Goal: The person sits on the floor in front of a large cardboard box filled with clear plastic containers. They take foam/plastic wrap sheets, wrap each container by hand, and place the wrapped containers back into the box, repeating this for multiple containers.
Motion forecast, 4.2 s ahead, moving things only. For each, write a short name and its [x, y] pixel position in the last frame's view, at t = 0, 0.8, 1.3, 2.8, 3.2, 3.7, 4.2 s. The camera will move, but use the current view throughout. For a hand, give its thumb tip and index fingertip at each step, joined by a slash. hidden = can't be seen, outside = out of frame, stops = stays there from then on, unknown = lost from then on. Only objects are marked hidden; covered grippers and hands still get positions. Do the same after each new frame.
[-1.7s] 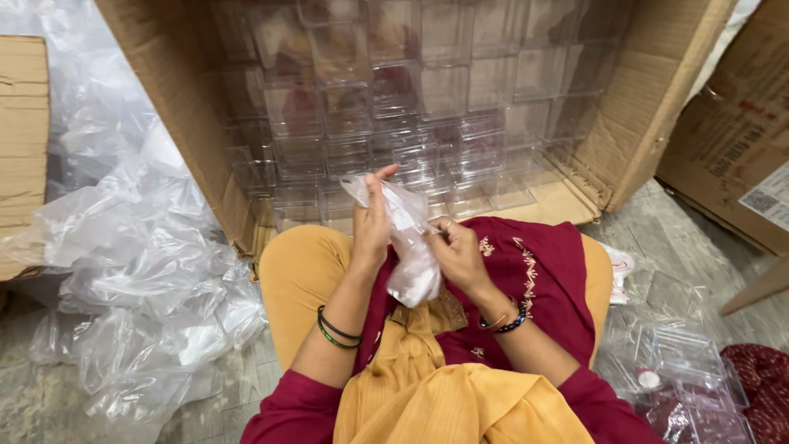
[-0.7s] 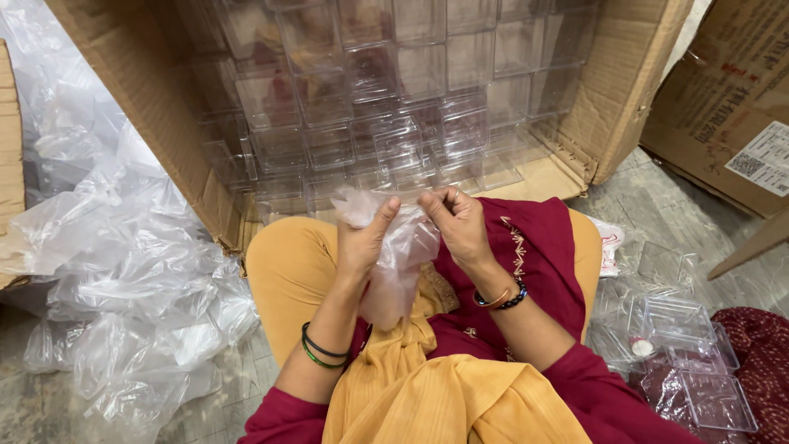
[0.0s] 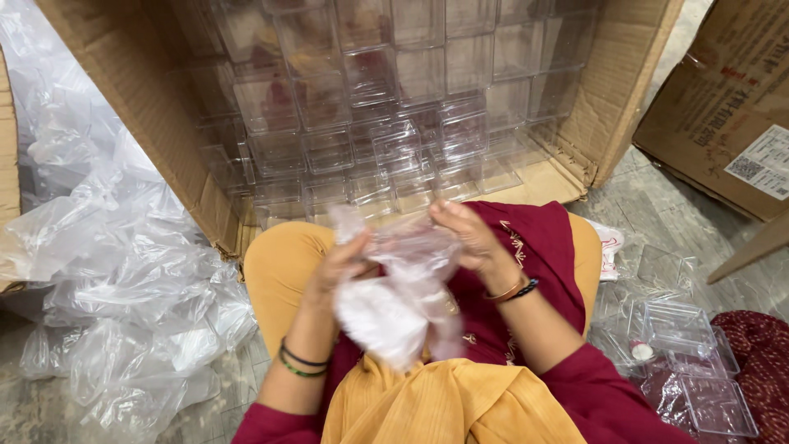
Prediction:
bunch of thin plastic bags: [376, 308] [380, 265] [181, 289] [387, 244] [392, 254] [394, 261] [357, 300]
thin clear plastic bag: [422, 265] [409, 226] [107, 230] hidden hidden hidden hidden
clear plastic container: hidden [393, 204] [119, 231] hidden hidden hidden hidden
left hand: [362, 225]/[374, 235] [360, 187]/[368, 192] [114, 256]/[122, 246] [338, 190]/[375, 183] [385, 207]/[386, 200] [388, 215]/[388, 209] [341, 206]/[353, 210]
right hand: [434, 208]/[432, 209] [402, 209]/[414, 187] [423, 160]/[452, 137] [399, 189]/[400, 184] [404, 201]/[403, 195] [413, 208]/[407, 211] [435, 192]/[431, 191]

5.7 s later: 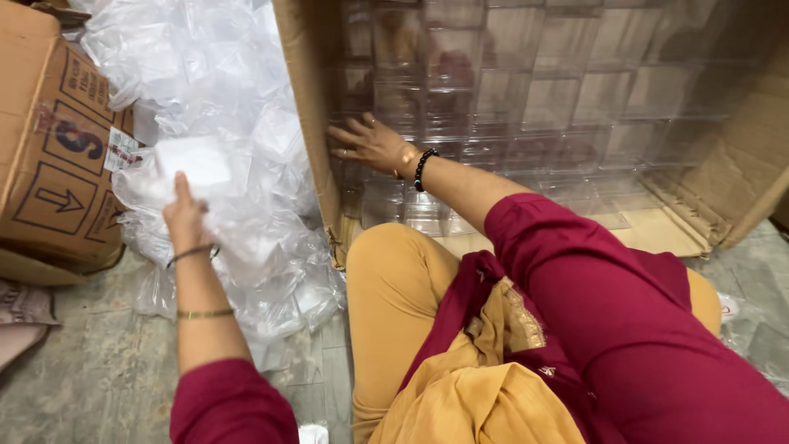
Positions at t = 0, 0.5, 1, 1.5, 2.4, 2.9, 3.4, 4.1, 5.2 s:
bunch of thin plastic bags: [234, 241] [306, 261] [440, 283] [444, 274] [441, 309] [458, 307] [378, 299] [381, 279] [464, 301]
thin clear plastic bag: [191, 173] [189, 200] hidden hidden hidden hidden hidden hidden hidden
clear plastic container: [195, 165] [191, 197] hidden hidden hidden hidden hidden hidden hidden
clear plastic container: [353, 142] [372, 188] [494, 271] [515, 275] [494, 311] [502, 290] [548, 160] [598, 159] [598, 159]
clear plastic container: hidden hidden hidden hidden hidden hidden [468, 212] [471, 205] [506, 259]
left hand: [176, 157]/[202, 186] [288, 210]/[274, 188] [479, 278]/[458, 220] [482, 282]/[466, 220] [457, 276]/[478, 266] [493, 303]/[479, 253] [368, 247]/[363, 245] [393, 239]/[391, 236] [489, 262]/[474, 214]
right hand: [356, 156]/[327, 152] [399, 202]/[398, 167] [485, 288]/[496, 224] [489, 295]/[502, 232] [475, 342]/[483, 269] [491, 322]/[494, 257] [506, 172]/[554, 133] [455, 233]/[454, 194] [518, 285]/[540, 227]

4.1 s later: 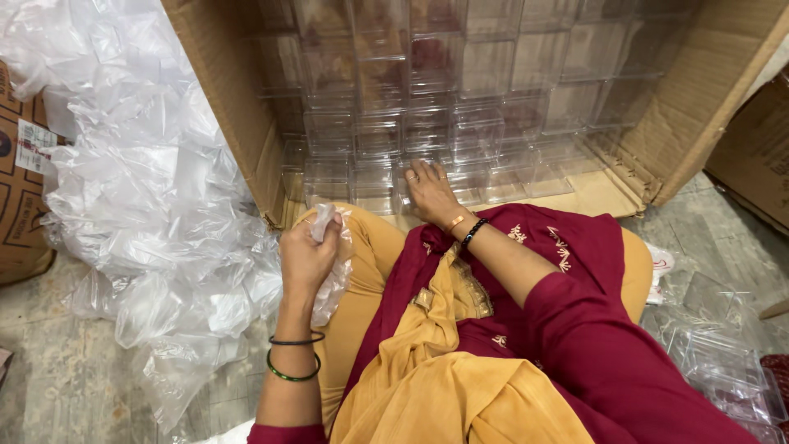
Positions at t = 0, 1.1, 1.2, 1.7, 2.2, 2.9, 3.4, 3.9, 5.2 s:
bunch of thin plastic bags: [328, 261] [408, 277] [408, 279] [417, 285] [407, 296] [417, 296] [286, 281] [277, 208] [307, 157]
clear plastic container: [423, 179] [446, 232] [444, 237] [445, 241] [435, 262] [440, 252] [530, 121] stops
left hand: [336, 219]/[335, 217] [427, 237]/[417, 188] [429, 243]/[420, 188] [443, 262]/[432, 199] [431, 247]/[448, 232] [450, 265]/[434, 214] [275, 239]/[276, 242] [298, 172]/[290, 165] [382, 145]/[377, 118]
right hand: [411, 209]/[406, 169] [458, 256]/[481, 197] [454, 262]/[469, 202] [449, 276]/[465, 215] [441, 308]/[451, 236] [448, 285]/[458, 230] [509, 135]/[557, 103] [332, 187]/[321, 157] [440, 140]/[436, 105]

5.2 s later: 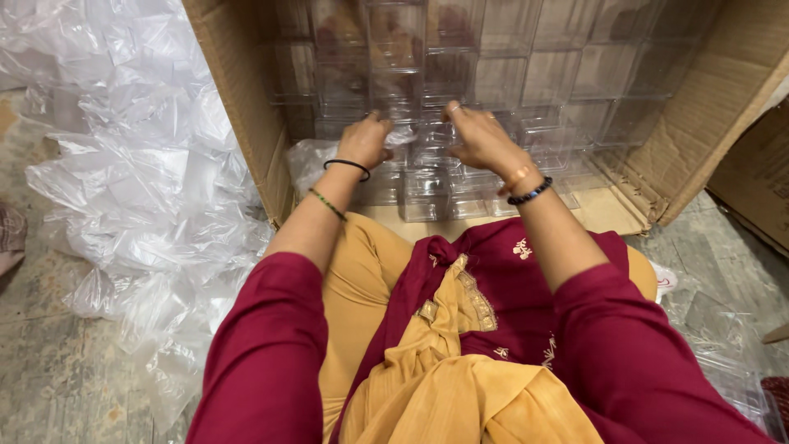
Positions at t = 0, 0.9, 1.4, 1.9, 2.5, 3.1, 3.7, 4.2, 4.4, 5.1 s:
bunch of thin plastic bags: [316, 163] [313, 191] [289, 201] [368, 268] [377, 285] [380, 287] [381, 289] [406, 279] [368, 245] [312, 234]
clear plastic container: [434, 133] [413, 286] [459, 237] [415, 248] [423, 258] [433, 263] [440, 263] [488, 254] [633, 144] [590, 136]
left hand: [390, 154]/[387, 127] [334, 192]/[320, 190] [312, 190]/[281, 181] [405, 266]/[379, 203] [426, 273]/[405, 213] [435, 284]/[415, 220] [425, 258]/[427, 220] [428, 244]/[426, 221] [379, 179]/[376, 176] [290, 194]/[288, 211]
right hand: [450, 151]/[446, 117] [408, 312]/[418, 249] [434, 262]/[460, 198] [417, 279]/[432, 211] [431, 287]/[442, 222] [440, 291]/[451, 229] [445, 292]/[451, 230] [493, 261]/[494, 221] [615, 150]/[638, 133] [430, 219]/[433, 208]

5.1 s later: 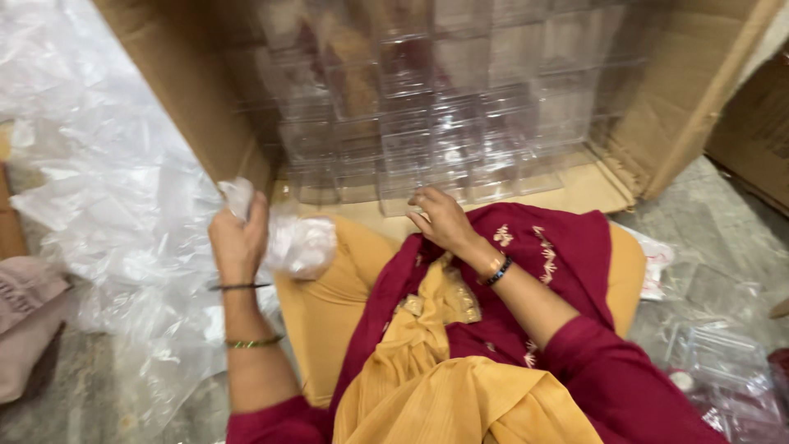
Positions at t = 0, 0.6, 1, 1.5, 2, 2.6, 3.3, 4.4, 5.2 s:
bunch of thin plastic bags: [290, 237] [288, 276] [315, 182] [318, 159] [324, 182] [320, 175] [301, 178] [406, 222] [415, 249]
clear plastic container: hidden hidden hidden hidden hidden [295, 58] [464, 261] [450, 274] [450, 274]
left hand: [262, 200]/[265, 216] [279, 251]/[276, 246] [328, 136]/[299, 127] [333, 137]/[294, 123] [333, 139]/[299, 127] [328, 135]/[298, 119] [310, 138]/[287, 135] [397, 195]/[401, 190] [409, 220]/[408, 215]
right hand: [409, 211]/[411, 200] [306, 183]/[294, 165] [327, 195]/[317, 182] [227, 40]/[213, 25] [402, 172]/[409, 170] [297, 70]/[285, 48] [468, 246]/[474, 221] [431, 205]/[432, 200] [438, 213]/[436, 213]

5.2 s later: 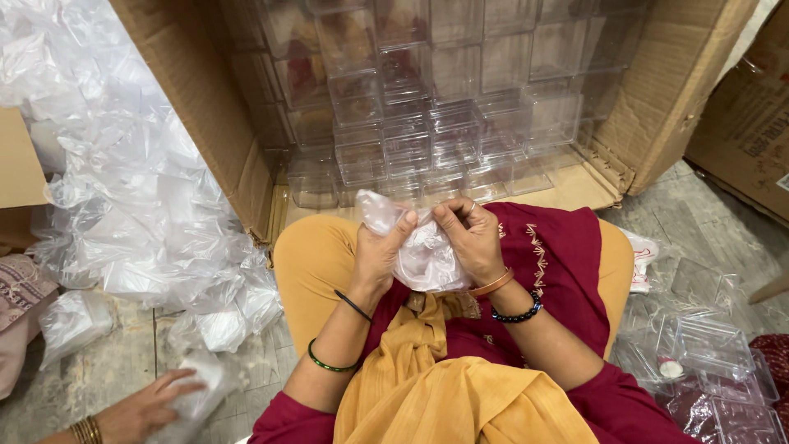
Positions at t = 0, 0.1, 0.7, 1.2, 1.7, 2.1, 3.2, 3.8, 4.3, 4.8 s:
bunch of thin plastic bags: [417, 247] [417, 250] [322, 266] [340, 209] [335, 302] [335, 338] [97, 319] [322, 331] [331, 276] [393, 301]
thin clear plastic bag: hidden hidden [389, 216] [355, 177] [332, 251] [314, 276] [139, 285] [143, 278] stops
clear plastic container: hidden hidden hidden [353, 156] [331, 239] [316, 268] [139, 281] stops
left hand: [410, 218]/[408, 214] [408, 216]/[410, 220] [333, 210]/[338, 210] [339, 139]/[340, 137] [300, 222]/[300, 229] [300, 275]/[307, 268] [123, 287]/[123, 313] [348, 290]/[339, 288] [337, 213]/[350, 213] [409, 267]/[414, 265]
right hand: [438, 211]/[436, 211] [435, 215]/[434, 216] [394, 176]/[396, 176] [383, 149]/[384, 144] [379, 220]/[376, 224] [354, 257]/[346, 245] [379, 338]/[380, 335] [370, 267]/[352, 251] [433, 285]/[443, 252] [460, 292]/[464, 286]

